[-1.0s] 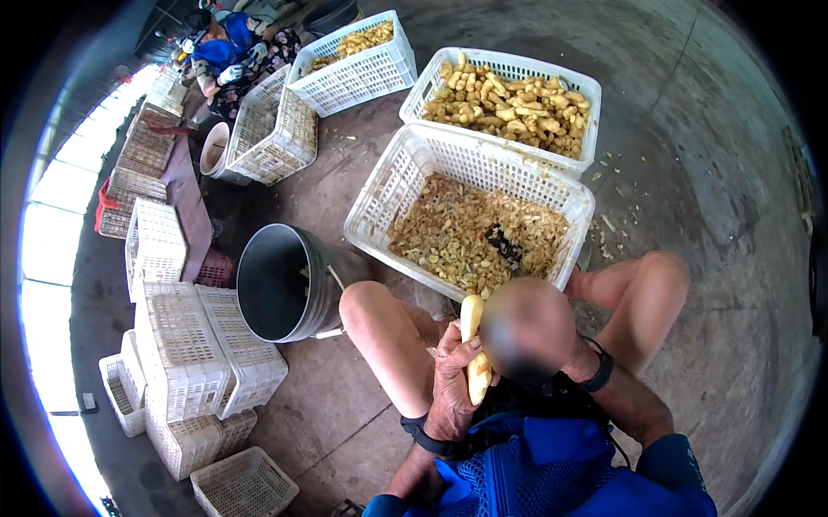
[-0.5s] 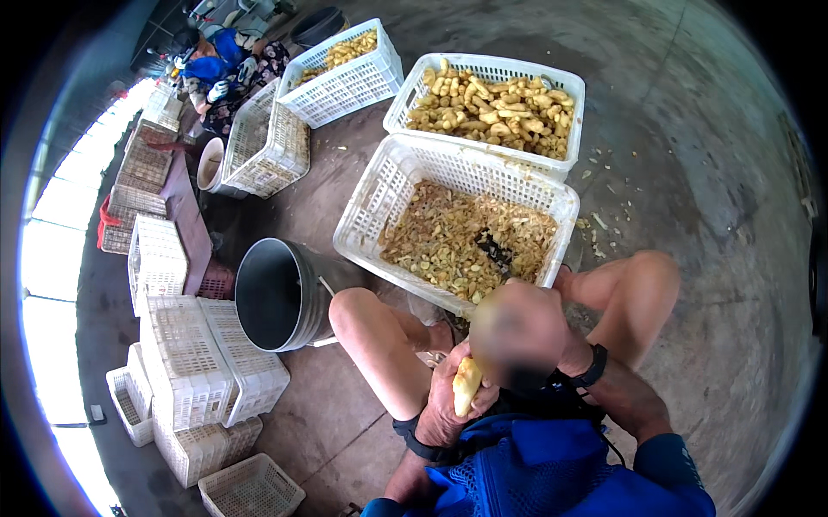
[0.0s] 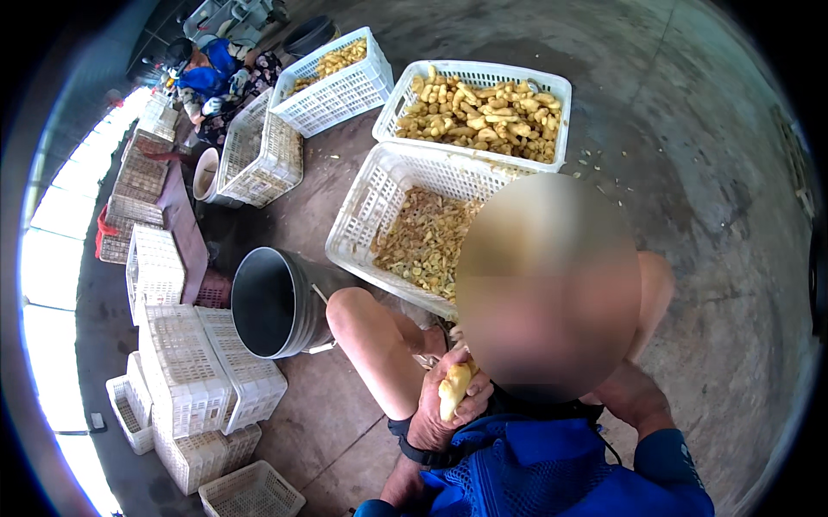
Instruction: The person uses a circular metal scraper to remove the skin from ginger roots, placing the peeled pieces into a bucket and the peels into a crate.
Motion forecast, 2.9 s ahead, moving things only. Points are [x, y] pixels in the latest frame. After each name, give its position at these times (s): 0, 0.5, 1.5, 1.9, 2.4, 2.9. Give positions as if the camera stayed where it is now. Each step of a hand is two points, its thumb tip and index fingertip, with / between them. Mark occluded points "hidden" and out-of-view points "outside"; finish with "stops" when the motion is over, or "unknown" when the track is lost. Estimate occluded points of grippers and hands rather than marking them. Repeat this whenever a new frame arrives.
circular metal scraper: hidden [485, 344] [495, 318] [493, 325] hidden hidden
left hand: [458, 349]/[481, 343] [471, 354]/[485, 339] [454, 369]/[469, 351] [463, 385]/[466, 348] [439, 352]/[464, 362] [449, 363]/[467, 350]
right hand: [468, 328]/[499, 319] [463, 317]/[497, 314] [471, 289]/[501, 291] [463, 295]/[494, 294] [441, 341]/[471, 336] [441, 333]/[467, 329]

